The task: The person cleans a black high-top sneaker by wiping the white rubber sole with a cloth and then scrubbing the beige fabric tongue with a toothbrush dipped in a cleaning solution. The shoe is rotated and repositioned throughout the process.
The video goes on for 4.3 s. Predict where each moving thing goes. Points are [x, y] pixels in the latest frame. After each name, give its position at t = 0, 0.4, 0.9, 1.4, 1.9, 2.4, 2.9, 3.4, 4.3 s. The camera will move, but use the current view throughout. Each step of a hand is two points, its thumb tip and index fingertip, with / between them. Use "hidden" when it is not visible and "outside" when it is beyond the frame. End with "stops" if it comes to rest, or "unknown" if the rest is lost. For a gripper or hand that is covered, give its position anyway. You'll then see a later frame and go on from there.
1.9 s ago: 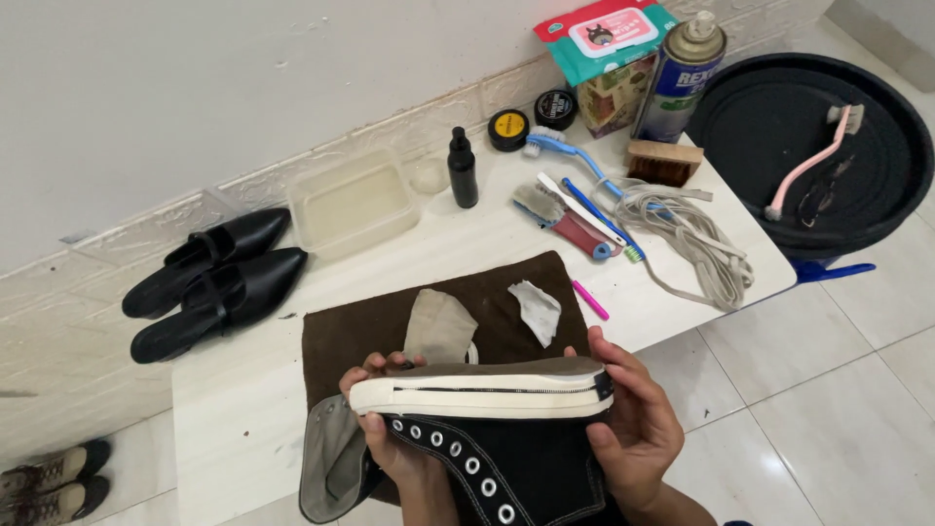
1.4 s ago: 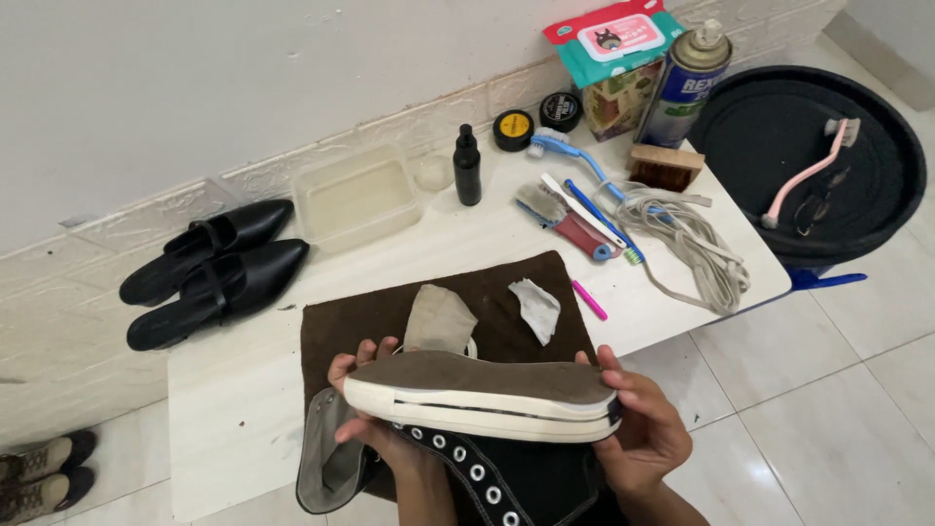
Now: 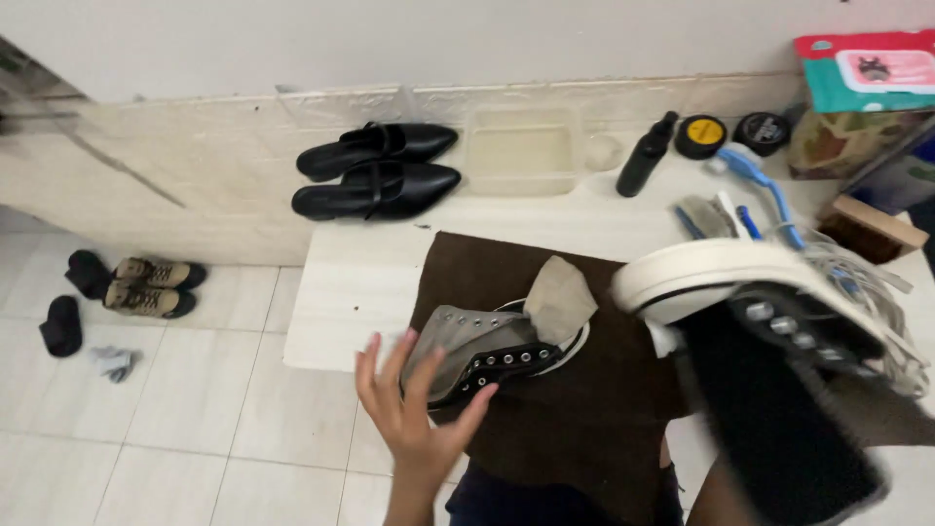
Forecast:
black high-top sneaker: [760, 358] [707, 274] [444, 216] [501, 180] [546, 268] [580, 323] [588, 256] [558, 293] [541, 294]
black high-top sneaker: [500, 348] [484, 350] [485, 354] [301, 329] [310, 331] [309, 316] stops
left hand: [497, 388]/[446, 353] [457, 413]/[420, 338] [434, 393]/[409, 376] [288, 371]/[267, 391] [317, 369]/[271, 364] [455, 356]/[433, 349] [597, 277]/[586, 241] [536, 200]/[526, 217] [533, 210]/[548, 204]
right hand: [779, 402]/[760, 357] [770, 307]/[728, 266] [530, 188]/[512, 188] [592, 173]/[564, 157] [603, 195]/[581, 207] [566, 219]/[571, 240] [649, 290]/[661, 256] [741, 279]/[748, 260] [656, 82]/[635, 106]

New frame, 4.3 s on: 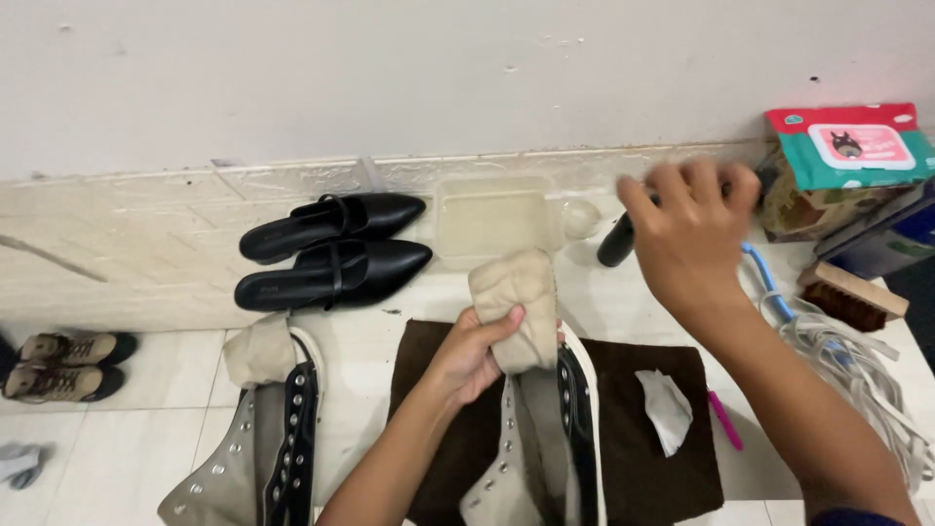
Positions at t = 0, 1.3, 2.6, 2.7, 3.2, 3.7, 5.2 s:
black high-top sneaker: [544, 409] [574, 414] [565, 409] [564, 409] [562, 408] [558, 404] [573, 403]
white toothbrush: hidden [653, 149] [619, 277] [602, 300] [585, 310] [586, 303] [583, 310]
left hand: [526, 312]/[539, 297] [538, 323]/[550, 310] [539, 319]/[547, 316] [538, 319]/[547, 315] [535, 317]/[536, 339] [527, 313]/[536, 314] [544, 325]/[543, 320]
right hand: [657, 178]/[635, 202] [659, 174]/[671, 151] [625, 230]/[648, 253] [610, 248]/[638, 268] [595, 264]/[618, 282] [595, 265]/[610, 283] [595, 260]/[622, 285]

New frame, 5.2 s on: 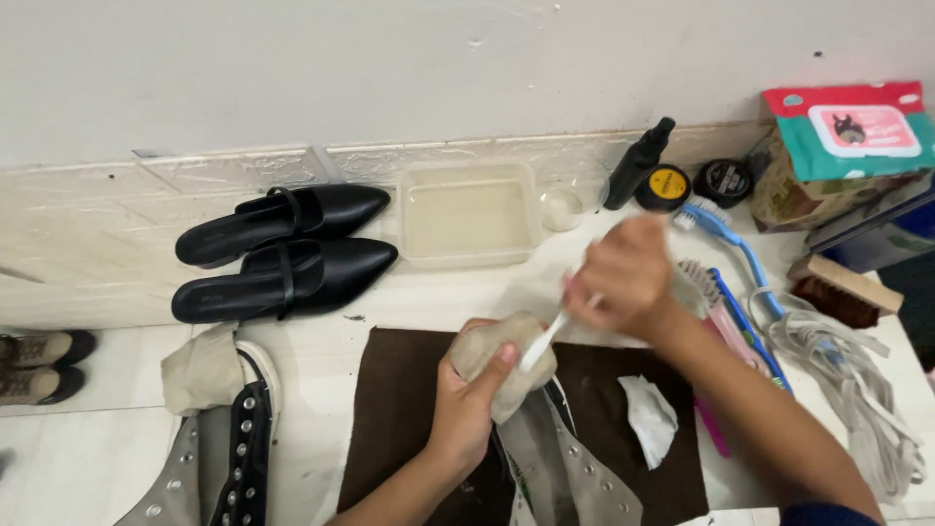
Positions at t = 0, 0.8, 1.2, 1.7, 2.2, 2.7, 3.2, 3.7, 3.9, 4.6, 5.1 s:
black high-top sneaker: [544, 435] [546, 442] [545, 440] [543, 418] [532, 404] [524, 400] [562, 474] [554, 470] [558, 467] [560, 452] [563, 452]
white toothbrush: [555, 329] hidden hidden [583, 195] [573, 189] [580, 183] [587, 195] [646, 265] [598, 328] [589, 306] [584, 320]
left hand: [512, 346]/[511, 338] [524, 356]/[525, 320] [529, 358]/[540, 324] [525, 352]/[541, 322] [523, 352]/[544, 330] [519, 359]/[534, 337] [536, 345]/[539, 328] [523, 308]/[520, 298] [514, 314]/[517, 304] [510, 327]/[524, 331] [515, 331]/[530, 336]
right hand: [569, 273]/[599, 301] [613, 188]/[599, 208] [620, 192]/[601, 204] [625, 196]/[605, 199] [613, 198]/[591, 190] [615, 194]/[598, 191] [611, 191]/[606, 200] [681, 216]/[677, 222] [580, 298]/[625, 294] [569, 279]/[624, 288] [568, 295]/[620, 296]

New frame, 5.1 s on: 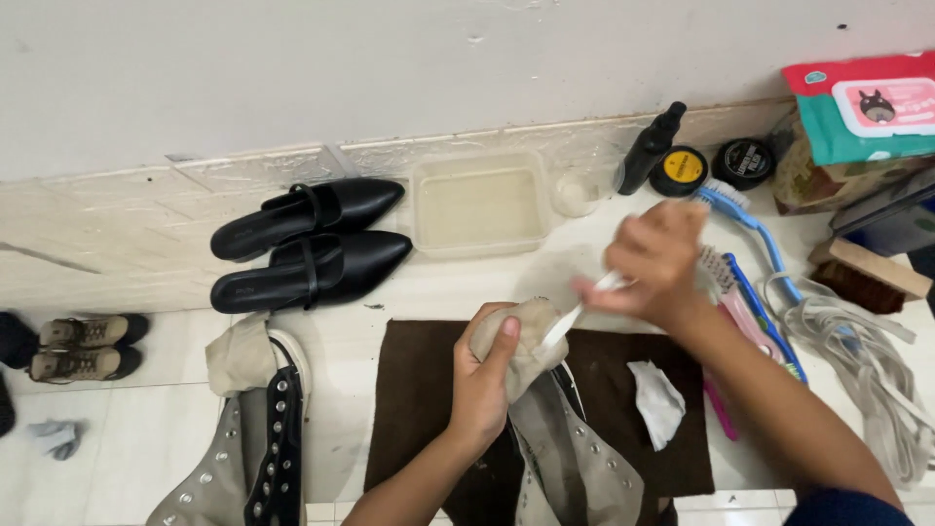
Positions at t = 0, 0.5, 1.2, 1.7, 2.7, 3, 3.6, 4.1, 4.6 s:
black high-top sneaker: [558, 431] [556, 433] [557, 425] [562, 422] [549, 425] [547, 422] stops
white toothbrush: [581, 307] [559, 344] [586, 296] [576, 304] [572, 245] [570, 229] [561, 304] [572, 281] [561, 301]
left hand: [513, 319]/[530, 323] [514, 319]/[529, 324] [508, 315]/[523, 319] [510, 315]/[522, 325] [513, 311]/[513, 305] [511, 309]/[513, 314] stops
right hand: [566, 284]/[617, 284] [559, 307]/[607, 298] [577, 271]/[626, 272] [569, 279]/[619, 274] [531, 191]/[537, 203] [577, 194]/[603, 207] [557, 256]/[592, 268] [566, 245]/[601, 259] [560, 261]/[589, 278]

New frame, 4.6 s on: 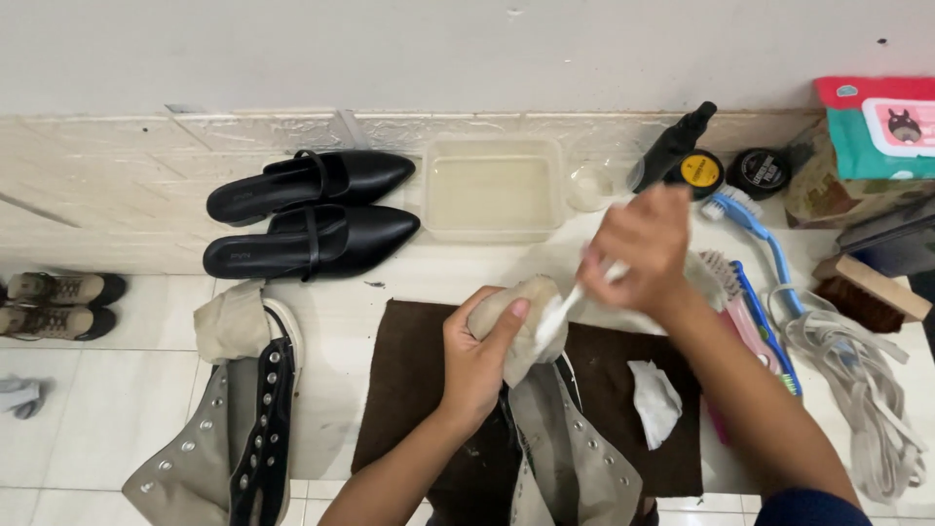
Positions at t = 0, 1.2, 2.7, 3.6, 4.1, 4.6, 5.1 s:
black high-top sneaker: [555, 412] [557, 443] [564, 454] [553, 432] stops
white toothbrush: [577, 295] [606, 195] [604, 294] [582, 305] [586, 174] [552, 178] [569, 300]
left hand: [526, 298]/[528, 307] [529, 301]/[523, 297] [552, 312]/[530, 302] [521, 292]/[536, 291] [512, 281]/[529, 284] [505, 279]/[525, 282] [509, 287]/[536, 290]
right hand: [581, 254]/[608, 273] [632, 167]/[630, 180] [581, 259]/[631, 266] [577, 261]/[622, 267] [603, 163]/[637, 172] [571, 168]/[589, 168] [563, 250]/[603, 266]

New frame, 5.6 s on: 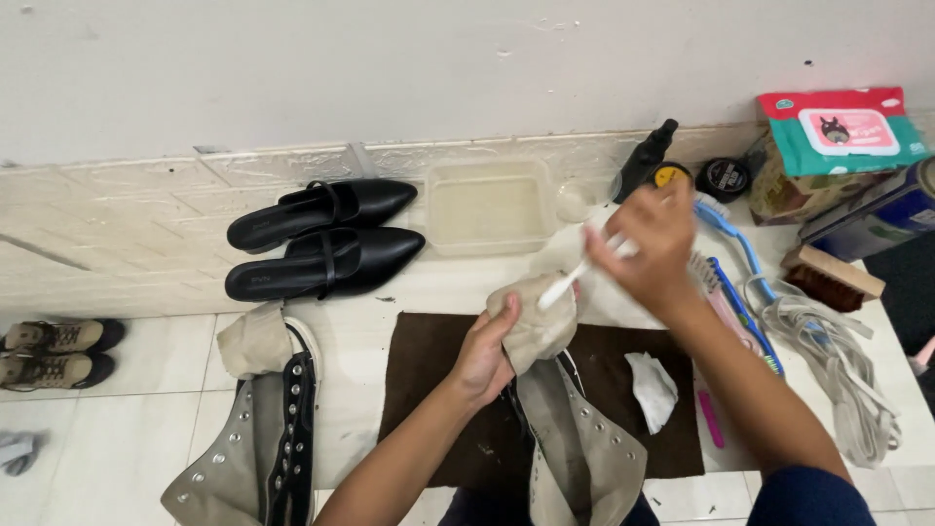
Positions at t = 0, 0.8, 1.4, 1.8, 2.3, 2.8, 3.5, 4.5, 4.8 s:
white toothbrush: [581, 267] [579, 284] [574, 294] [570, 303] [547, 210] [582, 277] [574, 289] [561, 305] [560, 304]
left hand: [516, 287]/[544, 288] [503, 283]/[547, 268] [483, 273]/[525, 251] [484, 275]/[526, 254] [531, 293]/[523, 282] [526, 276]/[525, 279] [527, 280]/[535, 278] [509, 282]/[518, 280] [510, 285]/[520, 282]
right hand: [577, 228]/[612, 244] [578, 247]/[610, 260] [567, 263]/[596, 269] [568, 256]/[596, 266] [567, 205]/[572, 203] [581, 229]/[604, 244] [576, 243]/[595, 262] [565, 254]/[582, 273] [567, 255]/[583, 273]

